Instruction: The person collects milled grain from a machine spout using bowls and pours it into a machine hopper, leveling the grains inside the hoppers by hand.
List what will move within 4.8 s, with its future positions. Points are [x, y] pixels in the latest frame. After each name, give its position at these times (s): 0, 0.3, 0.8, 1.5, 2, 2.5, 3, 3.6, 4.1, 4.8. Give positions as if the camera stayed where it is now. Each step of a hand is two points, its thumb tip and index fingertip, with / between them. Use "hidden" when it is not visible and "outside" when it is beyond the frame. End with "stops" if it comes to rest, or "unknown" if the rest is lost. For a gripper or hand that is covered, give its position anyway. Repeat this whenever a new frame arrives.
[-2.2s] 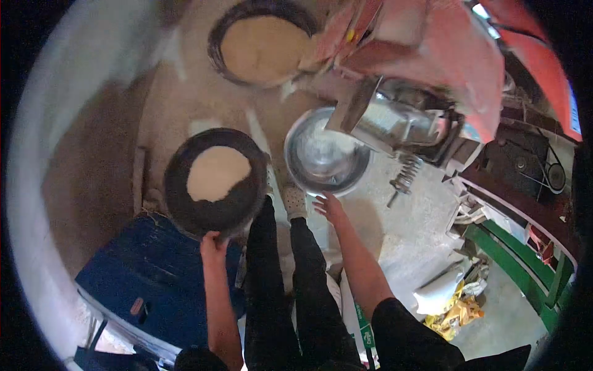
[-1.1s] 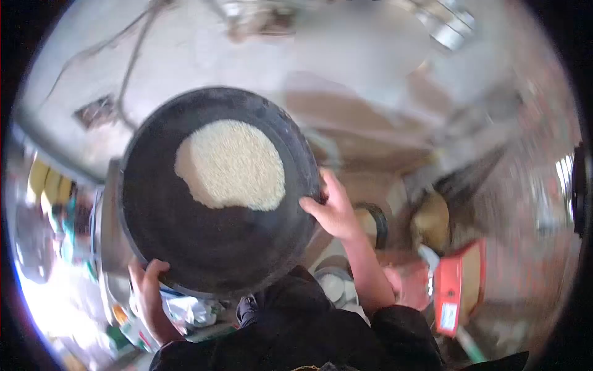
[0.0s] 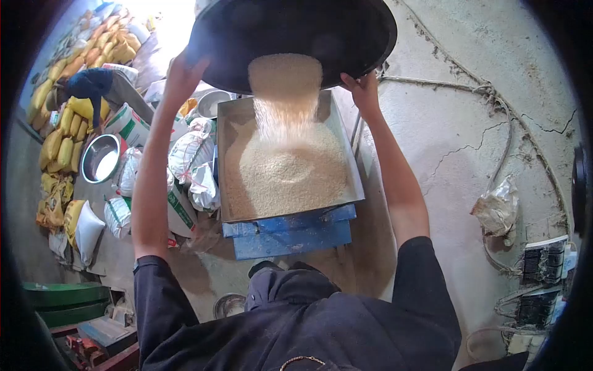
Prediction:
black plastic basin: [292, 39] [287, 48] [313, 54] [355, 291] [331, 307] [330, 305] [334, 307] [328, 314] [306, 310] [246, 312]
left hand: [204, 59]/[201, 51] [201, 70]/[199, 62] [217, 42]/[219, 20] [364, 269]/[377, 257] [328, 296]/[330, 291] [330, 295]/[335, 287] [333, 296]/[335, 292] [327, 304]/[331, 297] [305, 301]/[312, 294] [269, 302]/[269, 297]
right hand: [343, 77]/[354, 61] [337, 81]/[347, 69] [336, 98]/[348, 93] [333, 301]/[334, 300] [310, 333]/[313, 341] [323, 334]/[320, 341] [319, 338]/[315, 340] [319, 339]/[319, 340] [299, 324]/[298, 327] [229, 305]/[230, 305]

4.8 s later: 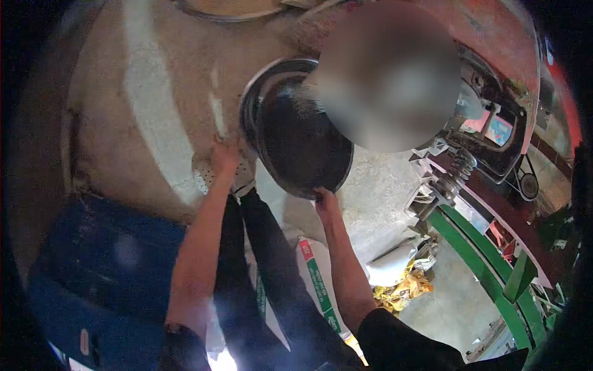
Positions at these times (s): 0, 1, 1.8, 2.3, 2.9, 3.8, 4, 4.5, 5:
black plastic basin: [304, 137] [290, 105] [323, 134] stops
stainless steel bowl: [264, 93] [178, 155] [165, 283] hidden hidden hidden hidden hidden hidden
left hand: [235, 135]/[229, 135] [169, 207]/[165, 202] [169, 336]/[158, 312] unknown
right hand: [315, 190]/[314, 183] [289, 153]/[290, 148] [317, 332]/[292, 260] unknown

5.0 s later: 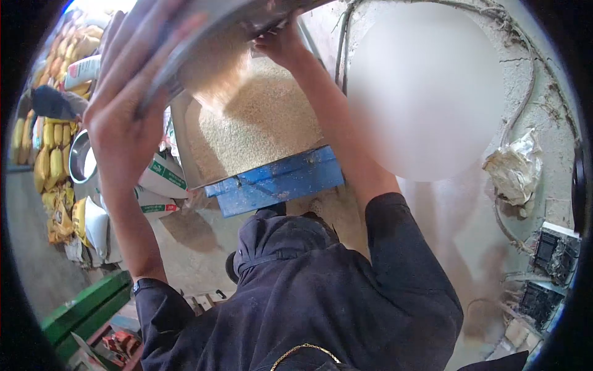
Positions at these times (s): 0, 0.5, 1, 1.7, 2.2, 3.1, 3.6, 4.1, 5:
black plastic basin: [232, 267] [232, 267] [232, 267] [232, 267] [232, 267] [268, 248] [283, 228] [278, 237] [276, 296]
stainless steel bowl: [195, 42] [245, 27] [400, 136] [286, 269] [258, 261] stops
left hand: [163, 64]/[182, 14] [269, 93]/[329, 69] [436, 186]/[452, 114] [318, 256]/[319, 254] [272, 257]/[276, 256] [267, 240]/[268, 239] [273, 213]/[275, 207] [263, 223]/[263, 222] [260, 258]/[270, 257]
right hand: [283, 19]/[256, 18] [294, 32]/[271, 38] [384, 183]/[390, 179] [260, 299]/[260, 297] [236, 255]/[236, 253] [240, 258]/[240, 256] [242, 251]/[242, 249] [250, 263]/[248, 257] [251, 313]/[255, 310]

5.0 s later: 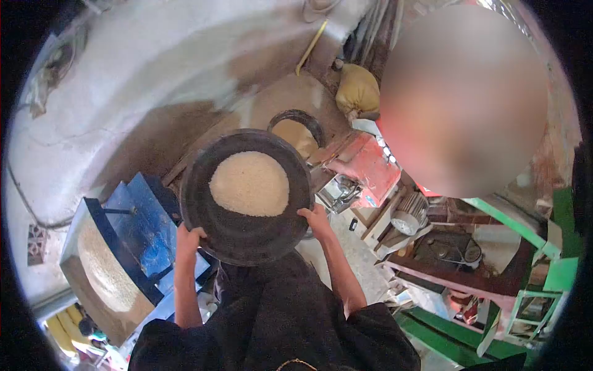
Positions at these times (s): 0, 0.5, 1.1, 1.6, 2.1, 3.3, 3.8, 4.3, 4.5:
black plastic basin: [246, 197] [83, 210] [49, 312] [55, 327] hidden [210, 141] [294, 214] [307, 221] [307, 215]
stainless steel bowl: [303, 207] [303, 207] [303, 207] [303, 207] [303, 207] [303, 207] [303, 207] [292, 202] [279, 199]
left hand: [201, 234]/[200, 222] [95, 270]/[82, 261] unknown
right hand: [300, 211]/[297, 206] [150, 169]/[147, 154] [40, 248]/[52, 270] [58, 291]/[68, 311] [57, 299]/[70, 304] [237, 172]/[231, 174] [298, 238]/[297, 238] [304, 234]/[305, 233] [303, 228]/[304, 228]

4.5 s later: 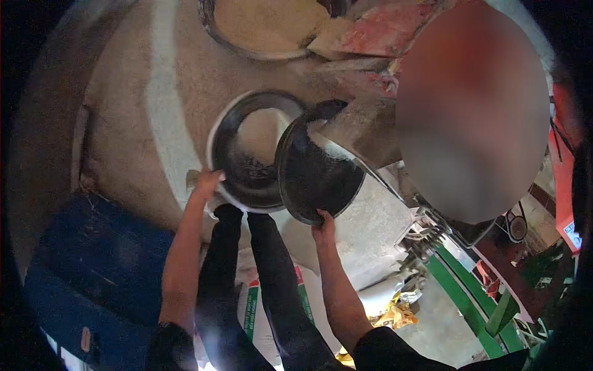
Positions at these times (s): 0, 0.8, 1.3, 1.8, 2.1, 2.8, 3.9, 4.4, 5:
black plastic basin: [321, 165] [306, 153] stops
stainless steel bowl: [258, 150] [146, 181] outside hidden hidden hidden hidden hidden hidden
left hand: [223, 175]/[221, 168] [152, 271]/[150, 270] unknown
right hand: [318, 210]/[320, 203] [312, 200]/[319, 192] unknown

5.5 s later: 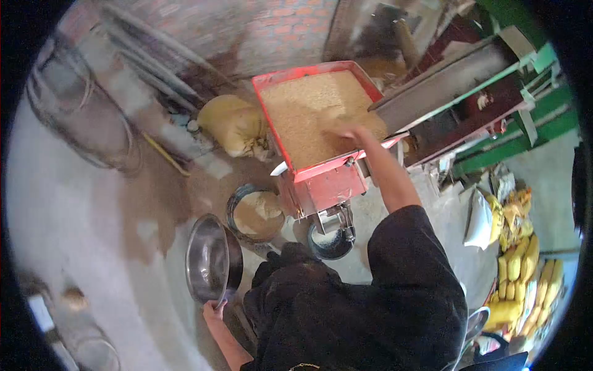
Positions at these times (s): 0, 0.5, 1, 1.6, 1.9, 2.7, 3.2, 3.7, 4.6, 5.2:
stainless steel bowl: [213, 260] [214, 241] [214, 269] [221, 265] [215, 260] [230, 280] [223, 273] [226, 272] [215, 259] [263, 261]
left hand: [212, 299]/[213, 302] [207, 276]/[210, 277] [217, 298]/[218, 297] [224, 298]/[218, 295] [218, 297]/[214, 295] [237, 308]/[239, 306] [228, 304]/[225, 303] [232, 303]/[231, 302] [211, 291]/[213, 289] [234, 276]/[228, 271]
right hand: [326, 126]/[327, 129] [319, 119]/[325, 120] [330, 68]/[337, 72] [281, 89]/[279, 88] [278, 103]/[282, 101] [312, 96]/[321, 93] [304, 148]/[294, 147] [327, 105]/[324, 103] [331, 117]/[347, 92] [299, 270]/[308, 274]

